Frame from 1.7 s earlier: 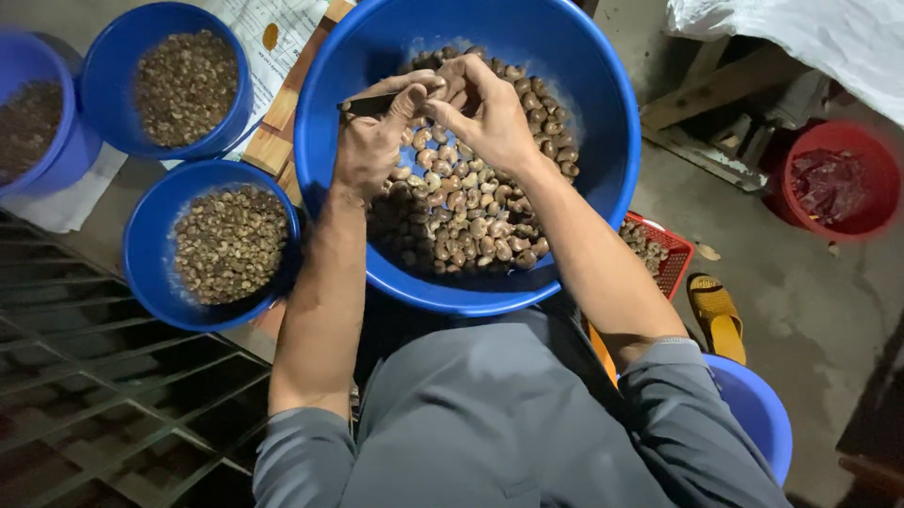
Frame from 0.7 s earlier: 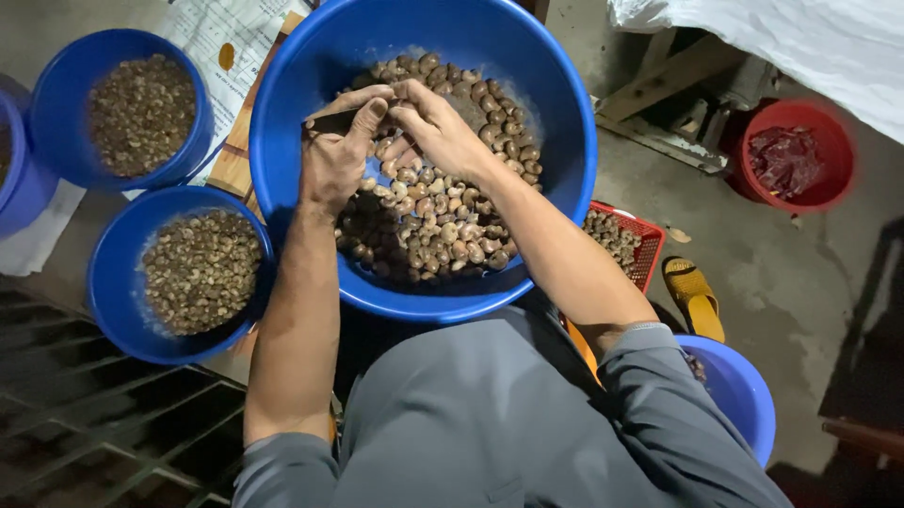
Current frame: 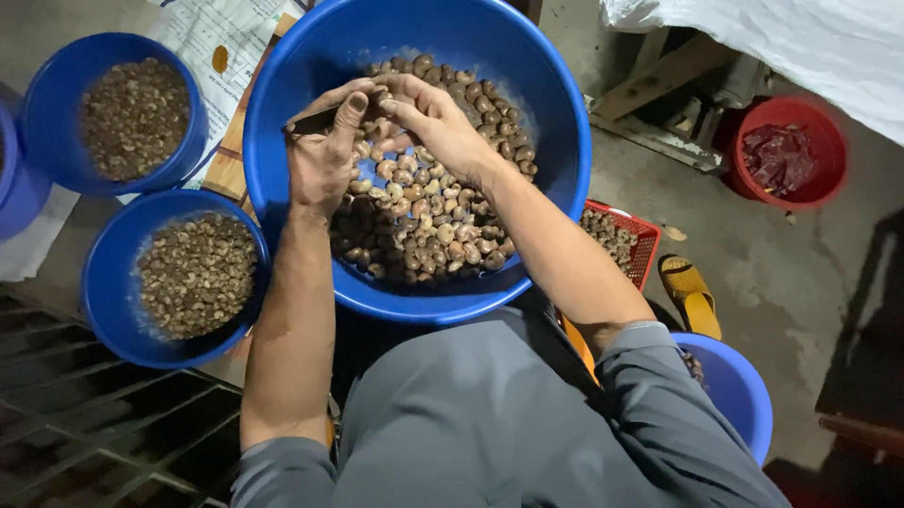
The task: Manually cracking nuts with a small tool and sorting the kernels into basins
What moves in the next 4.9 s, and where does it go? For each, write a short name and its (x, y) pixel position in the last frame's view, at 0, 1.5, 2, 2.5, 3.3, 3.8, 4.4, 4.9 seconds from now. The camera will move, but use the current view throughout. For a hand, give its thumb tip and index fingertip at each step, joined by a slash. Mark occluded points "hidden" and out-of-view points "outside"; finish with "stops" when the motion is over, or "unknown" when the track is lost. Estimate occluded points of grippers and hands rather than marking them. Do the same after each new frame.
small dark metal knife: (315, 123) (320, 123) (331, 123) (334, 127) (340, 125) (301, 119) stops
left hand: (364, 95)/(372, 86) (353, 95)/(358, 87) (360, 102)/(370, 96) (362, 107)/(370, 99) (357, 109)/(359, 99) (328, 101)/(354, 98) (340, 99)/(354, 86) (342, 98)/(358, 88)
right hand: (382, 101)/(365, 85) (502, 167)/(498, 172) (663, 355)/(656, 356) (678, 283)/(700, 295) (397, 155)/(386, 125) (385, 87)/(388, 75) (360, 114)/(379, 96) (359, 115)/(379, 99)

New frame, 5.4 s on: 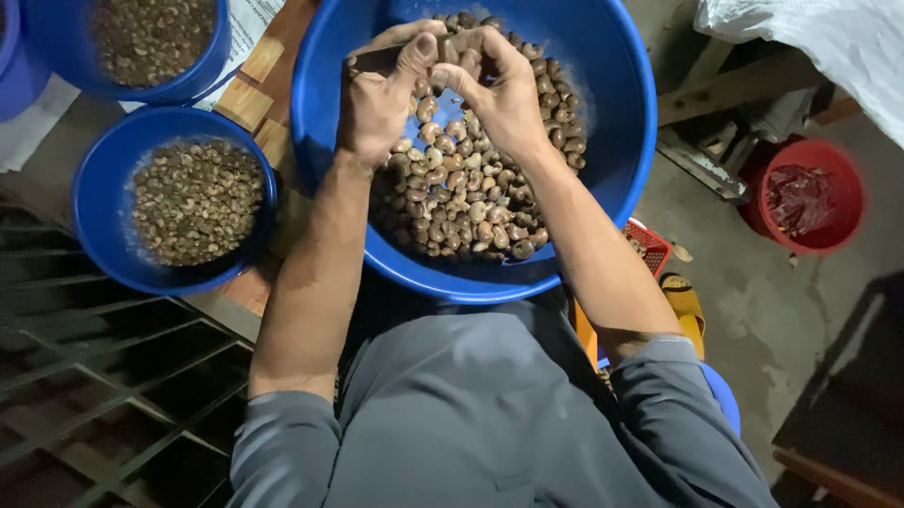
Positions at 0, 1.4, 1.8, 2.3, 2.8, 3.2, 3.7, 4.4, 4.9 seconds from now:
small dark metal knife: (379, 59) (405, 69) (399, 65) (384, 62) (396, 65) (396, 69) (396, 68) (389, 65) (388, 63)
left hand: (430, 42)/(442, 31) (444, 59)/(451, 44) (436, 44)/(445, 37) (418, 37)/(424, 28) (427, 46)/(429, 29) (437, 49)/(448, 41) stops
right hand: (433, 71)/(450, 59) (660, 363)/(659, 370) (651, 366)/(664, 366) (514, 142)/(516, 132) (455, 123)/(445, 107) (447, 72)/(445, 59) (449, 77)/(447, 42) (436, 82)/(448, 56) (450, 67)/(443, 47)

